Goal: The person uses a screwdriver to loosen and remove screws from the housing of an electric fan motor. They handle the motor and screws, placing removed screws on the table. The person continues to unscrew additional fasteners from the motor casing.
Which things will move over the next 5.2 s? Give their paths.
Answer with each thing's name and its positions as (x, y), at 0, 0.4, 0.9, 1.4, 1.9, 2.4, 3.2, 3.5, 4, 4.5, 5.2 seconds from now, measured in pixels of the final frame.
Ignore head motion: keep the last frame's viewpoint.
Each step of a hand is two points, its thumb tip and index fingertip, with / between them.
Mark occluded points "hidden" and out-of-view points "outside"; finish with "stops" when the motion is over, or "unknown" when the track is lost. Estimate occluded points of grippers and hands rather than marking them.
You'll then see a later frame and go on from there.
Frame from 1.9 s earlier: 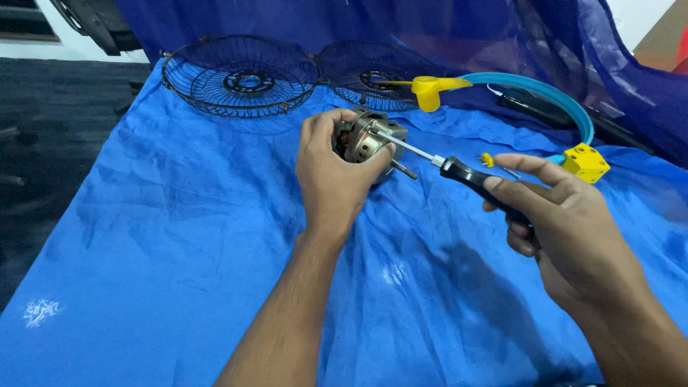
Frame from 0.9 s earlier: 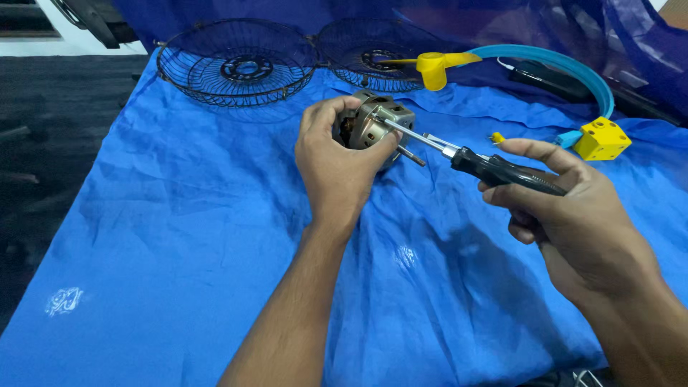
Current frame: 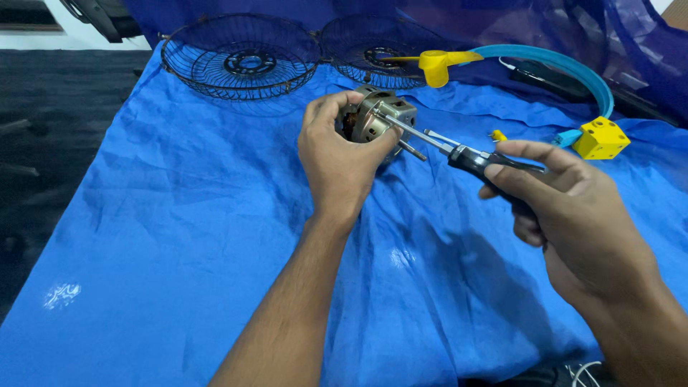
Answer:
black-handled screwdriver: (468, 159) (466, 165) (467, 164) (468, 165) (473, 165) (480, 162) (482, 148) (477, 147) (477, 151) stops
left hand: (395, 128)/(359, 99) (393, 129)/(361, 99) (395, 129)/(359, 99) (396, 127)/(360, 99) (397, 128)/(363, 101) (401, 128)/(363, 100) (392, 127)/(354, 101) (392, 126)/(351, 100) (398, 127)/(349, 84) (396, 129)/(362, 90) (394, 129)/(357, 91)
right hand: (495, 170)/(495, 148) (505, 165)/(482, 157) (510, 162)/(478, 163) (517, 168)/(488, 163) (526, 167)/(492, 167) (528, 153)/(492, 163) (510, 166)/(512, 144) (535, 146)/(505, 144) (518, 145)/(502, 180) (516, 153)/(510, 183) (523, 160)/(516, 183)

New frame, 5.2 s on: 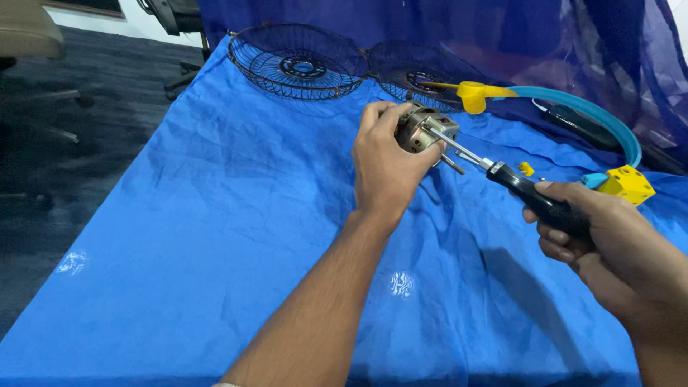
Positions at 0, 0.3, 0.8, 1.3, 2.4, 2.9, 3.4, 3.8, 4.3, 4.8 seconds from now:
left hand: (441, 143)/(412, 105) (440, 146)/(413, 114) (439, 140)/(407, 117) (434, 137)/(403, 115) (432, 139)/(399, 113) (435, 137)/(402, 113) (438, 140)/(403, 116) stops
right hand: (554, 190)/(545, 210) (542, 186)/(514, 213) (563, 171)/(536, 188) (546, 186)/(512, 203) (547, 185)/(524, 175) (532, 207)/(532, 181) (533, 219)/(539, 186) (527, 213)/(528, 188) (536, 204)/(541, 182) (552, 206)/(557, 178)

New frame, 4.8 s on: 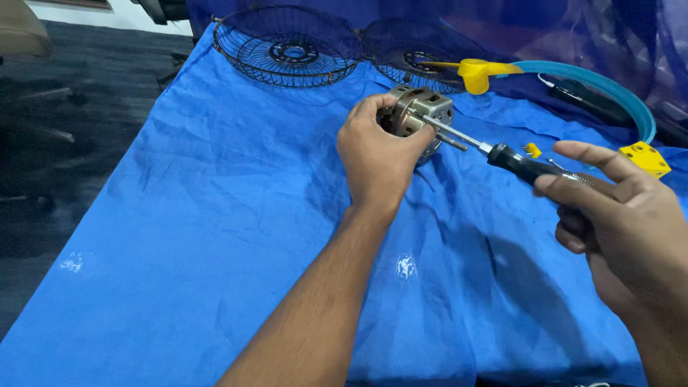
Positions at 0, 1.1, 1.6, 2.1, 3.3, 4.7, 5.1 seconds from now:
right hand: (556, 187)/(561, 156) (525, 199)/(523, 173) (540, 175)/(531, 177) (541, 164)/(525, 163) (558, 168)/(551, 155) (561, 166)/(525, 165) (533, 201)/(537, 159)

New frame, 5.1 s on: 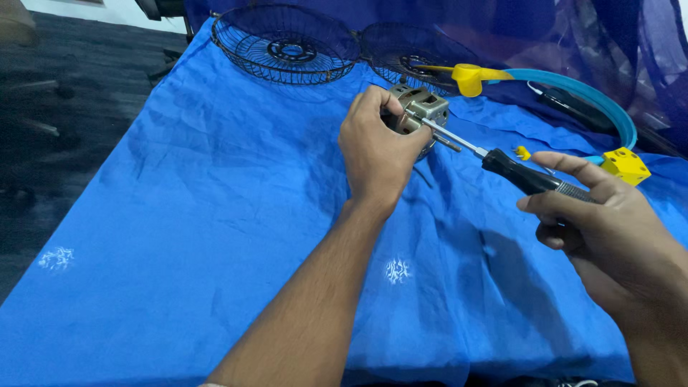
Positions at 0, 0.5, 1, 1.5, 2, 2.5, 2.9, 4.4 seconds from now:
left hand: (422, 125)/(394, 112) (424, 126)/(400, 120) (423, 126)/(401, 128) stops
right hand: (525, 205)/(529, 165) (526, 196)/(543, 161) (531, 179)/(523, 171) (535, 182)/(535, 162) (541, 178)/(519, 168) (549, 174)/(520, 173) (545, 158)/(520, 164) (539, 181)/(527, 174)

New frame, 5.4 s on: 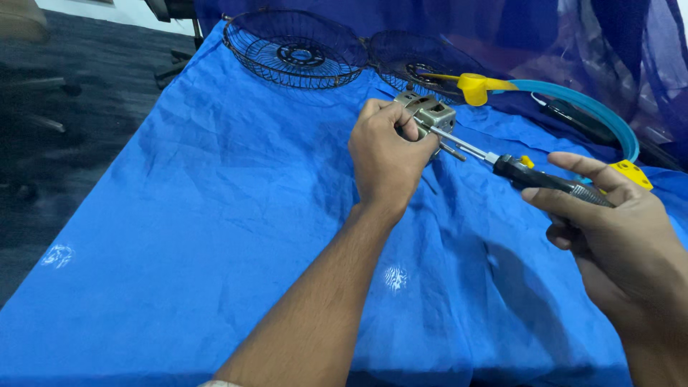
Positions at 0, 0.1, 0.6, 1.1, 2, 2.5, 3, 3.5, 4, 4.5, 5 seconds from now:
black-handled screwdriver: (515, 171) (513, 172) (511, 173) (510, 175) (497, 191) (500, 190) (502, 188) (528, 184) (511, 202) stops
metal fan motor: (424, 121) (423, 122) (423, 121) (423, 122) (426, 122) (426, 122) (426, 120) (423, 119) (427, 125) (433, 132) (433, 137)
long silver screw: (425, 125) (424, 126) (424, 125) (424, 125) (427, 126) (428, 126) (428, 126) (423, 126) (424, 126) (431, 127) (437, 130)
left hand: (434, 132)/(410, 138) (433, 130)/(411, 138) (430, 132)/(409, 139) (430, 135)/(409, 139) (430, 137)/(412, 141) (432, 136)/(414, 140) (432, 136)/(412, 140) (437, 134)/(409, 127) (442, 142)/(410, 113) (453, 139)/(422, 117) (422, 123)/(415, 104)
right hand: (540, 198)/(553, 165) (535, 191)/(535, 170) (533, 196)/(532, 177) (528, 198)/(530, 176) (528, 184)/(506, 191) (525, 187)/(510, 189) (525, 186)/(508, 192) (548, 196)/(555, 178) (509, 176)/(522, 167) (439, 136)/(443, 121) (452, 138)/(460, 129)

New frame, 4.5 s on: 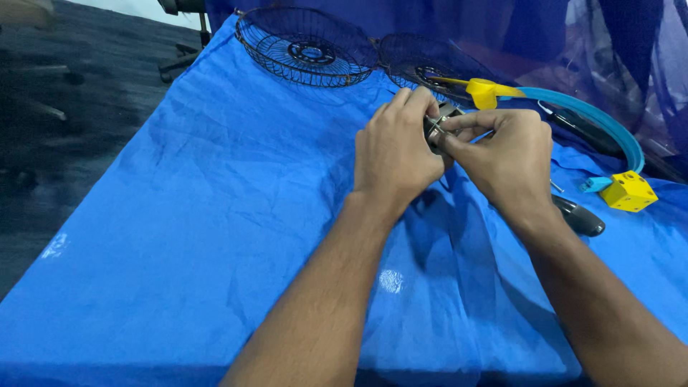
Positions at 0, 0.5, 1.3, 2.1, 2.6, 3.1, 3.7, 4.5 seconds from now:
long silver screw: (437, 127) (443, 130) (456, 121) (468, 120) (475, 119) (470, 121) (483, 123) (474, 118)
left hand: (458, 139)/(429, 116) (429, 122)/(423, 104) (448, 102)/(441, 96) (457, 118)/(452, 106) (462, 115)/(463, 113) (463, 104)/(461, 126) (470, 127)/(470, 110) (462, 121)/(464, 105)
right hand: (445, 136)/(449, 121) (457, 138)/(465, 130) (467, 127)/(465, 120) (473, 128)/(477, 119) (483, 122)/(489, 110) (479, 124)/(483, 119) (527, 102)/(496, 124) (487, 120)/(481, 124)

